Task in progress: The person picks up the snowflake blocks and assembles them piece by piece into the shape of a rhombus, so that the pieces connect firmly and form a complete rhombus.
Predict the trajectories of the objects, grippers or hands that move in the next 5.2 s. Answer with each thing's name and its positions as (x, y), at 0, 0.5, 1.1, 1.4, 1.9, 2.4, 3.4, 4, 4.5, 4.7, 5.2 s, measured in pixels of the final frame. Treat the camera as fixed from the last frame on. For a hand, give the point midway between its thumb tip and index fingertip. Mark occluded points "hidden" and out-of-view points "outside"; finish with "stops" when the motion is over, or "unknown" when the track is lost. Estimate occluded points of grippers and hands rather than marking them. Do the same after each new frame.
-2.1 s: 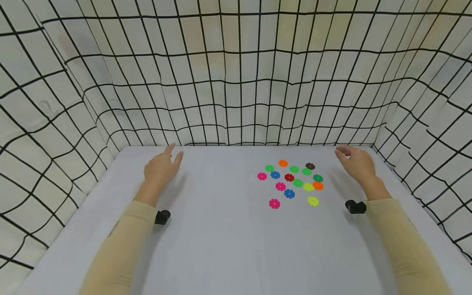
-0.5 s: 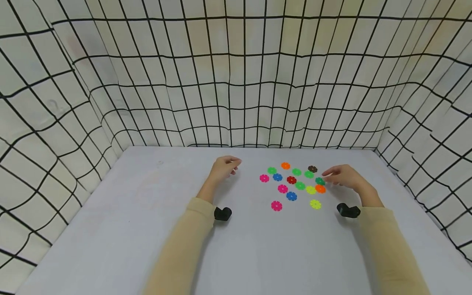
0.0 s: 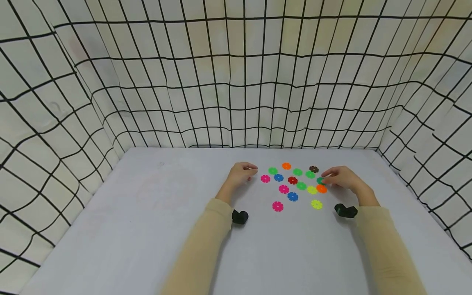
pink snowflake block: (265, 179) (265, 179) (266, 178) (266, 178) (264, 176) (257, 170) (253, 171) (247, 173) (248, 176) stops
dark green snowflake block: (321, 181) (321, 181) (321, 180) (321, 180) (321, 180) (324, 177) (309, 166) (282, 166) (262, 173) (260, 175) (260, 177)
left hand: (248, 170) (254, 174) (257, 179) (257, 179) (255, 177) (249, 168) (245, 170) (238, 171) (240, 175) stops
right hand: (312, 179) (311, 179) (312, 179) (312, 180) (312, 180) (311, 176) (300, 164) (274, 165) (256, 174) (254, 175) (254, 177)

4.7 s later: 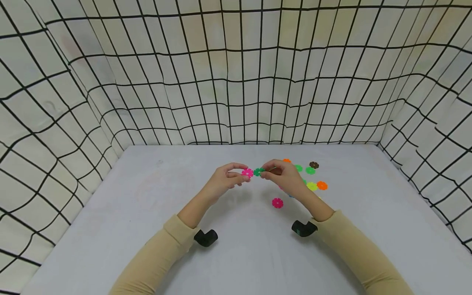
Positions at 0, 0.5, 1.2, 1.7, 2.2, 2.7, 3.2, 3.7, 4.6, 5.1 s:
right hand: (253, 172) (252, 174) (258, 177) (257, 181) (256, 181) (256, 181) (252, 180) (254, 175) (267, 200) (269, 202)

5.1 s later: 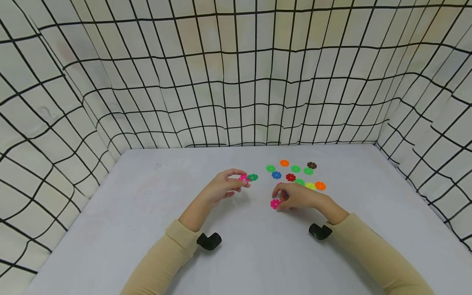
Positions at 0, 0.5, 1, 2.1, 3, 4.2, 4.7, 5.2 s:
pink snowflake block: (275, 204) (275, 203) (276, 200) (271, 179) (267, 179) (267, 178) (268, 176) (267, 174)
right hand: (267, 203) (266, 202) (268, 197) (265, 177) (260, 177) (258, 175) (259, 173) (259, 171)

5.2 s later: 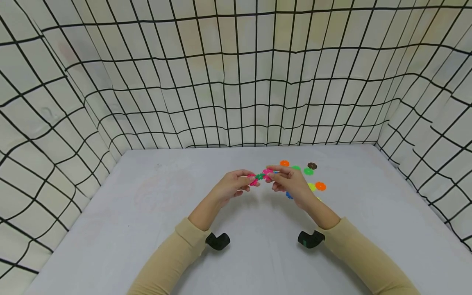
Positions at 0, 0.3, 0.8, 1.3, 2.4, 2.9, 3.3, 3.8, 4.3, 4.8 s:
blue snowflake block: (290, 195) (290, 195) (290, 195) (290, 195) (293, 193) (292, 191) (287, 179) (281, 171) (277, 172) (274, 174)
right hand: (260, 171) (262, 170) (272, 178) (279, 191) (282, 193) (281, 188) (277, 177) (273, 169) (268, 169) (266, 171)

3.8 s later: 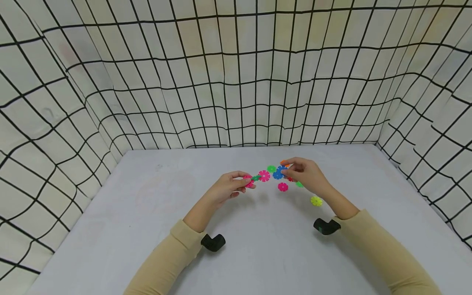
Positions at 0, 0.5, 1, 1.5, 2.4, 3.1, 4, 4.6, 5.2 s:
dark green snowflake block: (256, 178) (256, 179) (256, 179) (254, 180) (254, 179) (248, 178) stops
blue snowflake block: (282, 170) (277, 172) (275, 173) (272, 175) (270, 175) (265, 173) stops
left hand: (242, 179) (243, 180) (242, 180) (241, 181) (240, 181) (234, 179) stops
right hand: (273, 169) (268, 168) (266, 171) (264, 173) (264, 174) (267, 174) (271, 185) stops

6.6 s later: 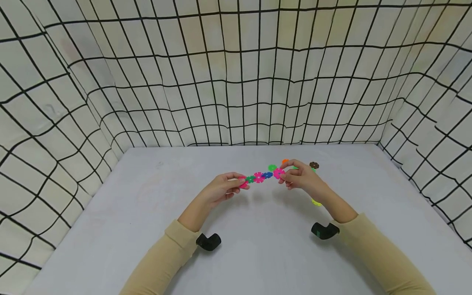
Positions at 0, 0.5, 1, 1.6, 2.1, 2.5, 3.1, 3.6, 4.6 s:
pink snowflake block: (243, 183) (244, 183) (245, 185) (245, 186) (245, 186) (246, 188) (246, 188) (245, 188) (245, 193)

